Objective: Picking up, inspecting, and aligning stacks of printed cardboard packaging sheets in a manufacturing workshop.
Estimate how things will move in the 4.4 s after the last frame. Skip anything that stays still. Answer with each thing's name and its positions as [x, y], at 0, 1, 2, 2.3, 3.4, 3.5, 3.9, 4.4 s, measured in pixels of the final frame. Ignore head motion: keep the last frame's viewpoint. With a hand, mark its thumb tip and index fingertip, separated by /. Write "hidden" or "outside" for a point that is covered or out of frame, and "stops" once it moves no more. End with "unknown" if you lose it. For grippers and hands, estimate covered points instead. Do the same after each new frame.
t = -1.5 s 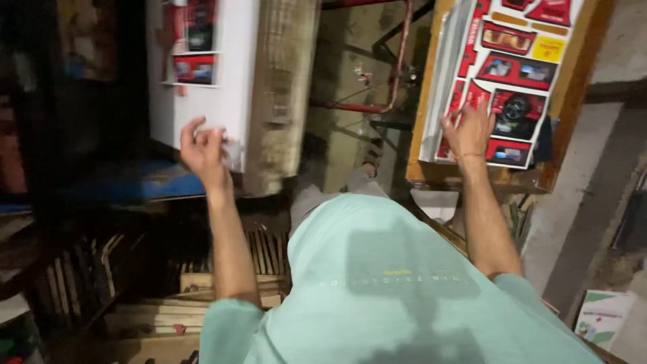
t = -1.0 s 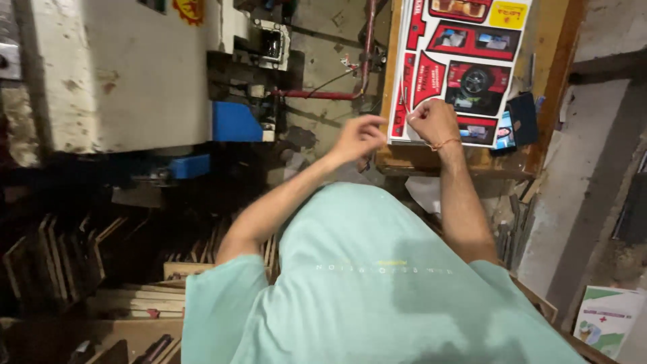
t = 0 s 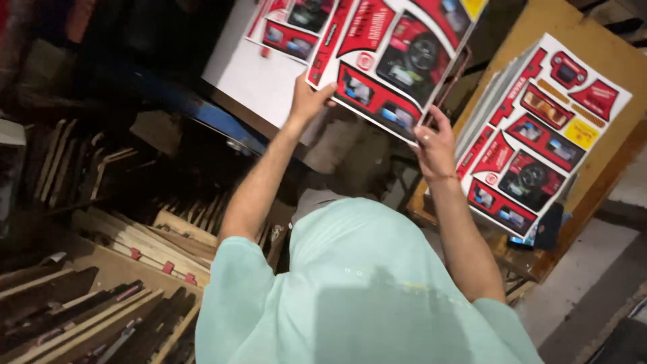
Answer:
red car-print sheet: [399, 40] outside hidden hidden hidden hidden hidden hidden
red car-print sheet: [541, 136] [541, 136] [575, 141] [494, 88] outside outside hidden hidden
red car-print sheet: hidden hidden hidden [569, 150] [569, 150] [569, 150] [601, 163] [606, 165]
left hand: [335, 84]/[333, 73] [287, 85]/[279, 73] [510, 185]/[506, 162] [419, 122]/[422, 99] [275, 68]/[264, 58] [297, 90]/[287, 78] [467, 187]/[470, 178] [519, 195]/[516, 179]
right hand: [418, 128]/[426, 107] [489, 171]/[495, 175] [532, 212]/[544, 204] [470, 171]/[475, 152] [483, 153]/[488, 150] [485, 182]/[499, 186] [485, 192]/[491, 196] [539, 225]/[543, 217]

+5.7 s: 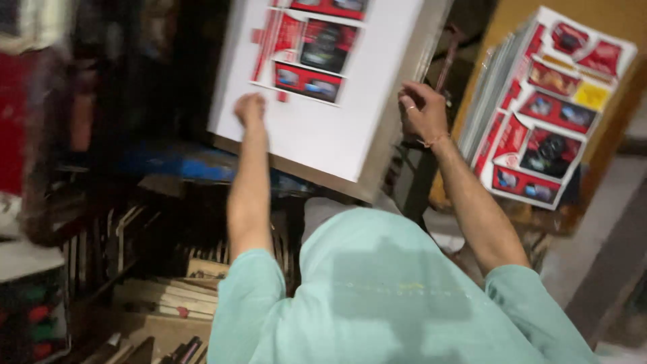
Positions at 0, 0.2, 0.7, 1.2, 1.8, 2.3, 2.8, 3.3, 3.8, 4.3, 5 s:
red car-print sheet: [554, 109] [554, 109] [602, 146] [609, 151] [400, 60] [343, 31] [313, 63] [313, 63] [313, 63] [313, 63] hidden
red car-print sheet: hidden hidden hidden hidden [557, 114] [557, 114] [557, 114] [579, 130] [554, 114] [375, 46] [330, 31]
left hand: [257, 93]/[257, 95] [265, 121]/[252, 114] [482, 183]/[485, 171] [533, 181]/[528, 170] [331, 102]/[323, 90] [299, 81]/[288, 79] [313, 142]/[301, 130] [510, 206]/[513, 190] [549, 178]/[544, 161] [329, 102]/[325, 96] [277, 82]/[271, 81]
right hand: [404, 98]/[404, 83] [473, 138]/[484, 139] [508, 180]/[513, 183] [565, 196]/[581, 189] [421, 120]/[424, 100] [386, 98]/[384, 81] [487, 169]/[503, 172] [523, 178]/[526, 177] [550, 187]/[549, 173] [415, 117]/[419, 98] [445, 101]/[443, 90]

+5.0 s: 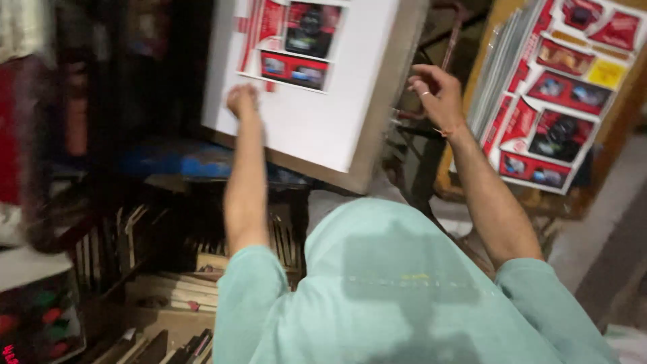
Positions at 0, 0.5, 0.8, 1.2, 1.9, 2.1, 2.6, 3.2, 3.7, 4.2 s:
red car-print sheet: [558, 93] [558, 93] [560, 88] [544, 76] [320, 15] [306, 15] [247, 32] stops
red car-print sheet: hidden hidden hidden hidden [528, 69] [528, 69] [528, 69] [552, 83] [532, 70] [353, 27]
left hand: [249, 83]/[242, 83] [408, 146]/[403, 133] [495, 171]/[496, 154] [522, 138]/[512, 122] [276, 78]/[268, 78] [270, 71]/[259, 73] [255, 114]/[239, 107] [504, 168]/[502, 154] [535, 141]/[531, 113] [303, 94]/[296, 88]
right hand: [417, 81]/[414, 69] [474, 153]/[490, 155] [503, 150]/[508, 148] [551, 151]/[548, 140] [360, 80]/[366, 65] [357, 79]/[357, 61] [467, 113]/[477, 106] [510, 148]/[513, 148] [539, 155]/[539, 139] [396, 99]/[401, 79]

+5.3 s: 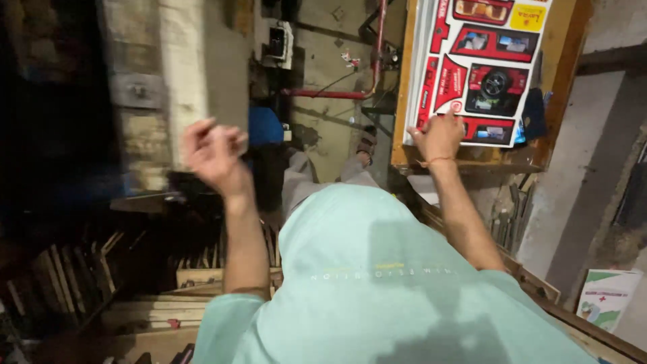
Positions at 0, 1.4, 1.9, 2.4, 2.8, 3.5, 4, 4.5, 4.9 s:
red car-print sheet: [487, 45] outside outside hidden hidden hidden hidden hidden hidden
red car-print sheet: hidden [478, 47] [478, 47] [478, 47] [476, 60] [468, 43] [476, 46] [473, 45] [580, 15]
left hand: [219, 128]/[210, 123] [209, 77]/[203, 72] [195, 63]/[185, 62] [219, 107]/[208, 100] [419, 148]/[419, 133] [427, 116]/[423, 104] [426, 134]/[416, 121] [414, 120]/[410, 118] [407, 116]/[385, 88]
right hand: [408, 130]/[426, 130] [307, 74]/[310, 56] [293, 63]/[289, 46] [413, 124]/[432, 124] [433, 124]/[439, 125] [498, 124]/[509, 116] [405, 107]/[420, 107] [426, 102]/[428, 102] [559, 70]/[563, 71]

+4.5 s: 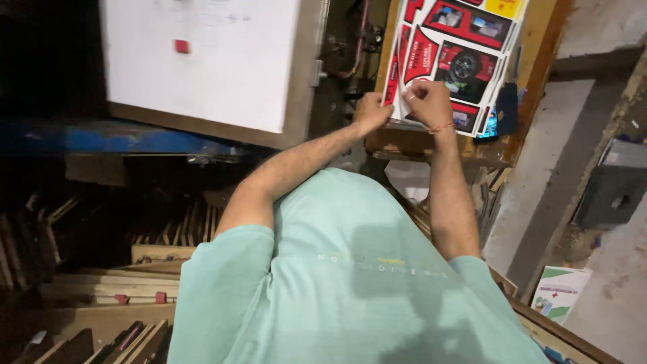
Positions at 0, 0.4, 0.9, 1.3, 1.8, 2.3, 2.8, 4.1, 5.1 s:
red car-print sheet: [460, 35] [565, 5] [479, 56] [450, 46] outside outside outside outside hidden
red car-print sheet: hidden [448, 20] [459, 41] [459, 41] [459, 41] [459, 41] [452, 43] outside outside
left hand: [396, 108]/[392, 106] [388, 101]/[369, 69] [389, 101]/[382, 90] [417, 78]/[412, 62] [208, 36]/[207, 25] [155, 9]/[146, 11] [125, 70]/[110, 59] [282, 55]/[272, 29] [114, 29]/[102, 25]
right hand: [409, 89]/[411, 90] [539, 62]/[543, 65] [447, 116]/[457, 104] [438, 144]/[443, 135] [324, 61]/[322, 33] [272, 26]/[272, 3] [400, 91]/[437, 54] [376, 92]/[373, 75] [324, 18]/[334, 14]

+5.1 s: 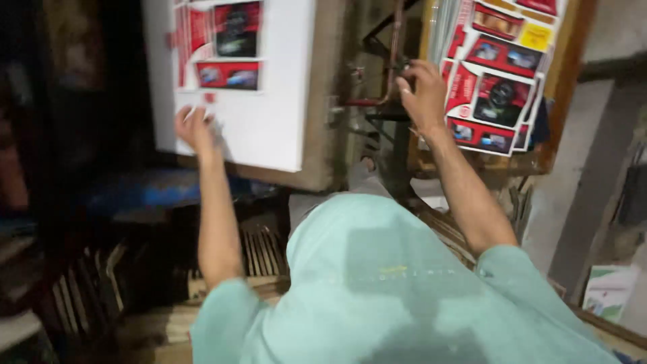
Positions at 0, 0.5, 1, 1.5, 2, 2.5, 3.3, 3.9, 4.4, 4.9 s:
red car-print sheet: [497, 59] [514, 78] [524, 79] [487, 68] [271, 25] [223, 18] hidden hidden hidden hidden
red car-print sheet: hidden hidden hidden [495, 57] [495, 57] [495, 57] [473, 73] [448, 62] [297, 27] [228, 32]
left hand: [201, 109]/[190, 107] [381, 145]/[376, 136] [480, 128]/[472, 127] [448, 126]/[444, 117] [236, 90]/[226, 89] [202, 98]/[185, 98] [466, 155]/[462, 145] [463, 127]/[462, 115] [257, 93]/[248, 93] [198, 118]/[183, 117]
right hand: [399, 81]/[406, 75] [443, 132]/[456, 132] [516, 138]/[521, 126] [499, 132]/[493, 113] [322, 86]/[329, 74] [404, 90]/[407, 80] [479, 143]/[483, 133] [496, 145]/[485, 122] [348, 92]/[349, 75] [369, 88]/[369, 78]

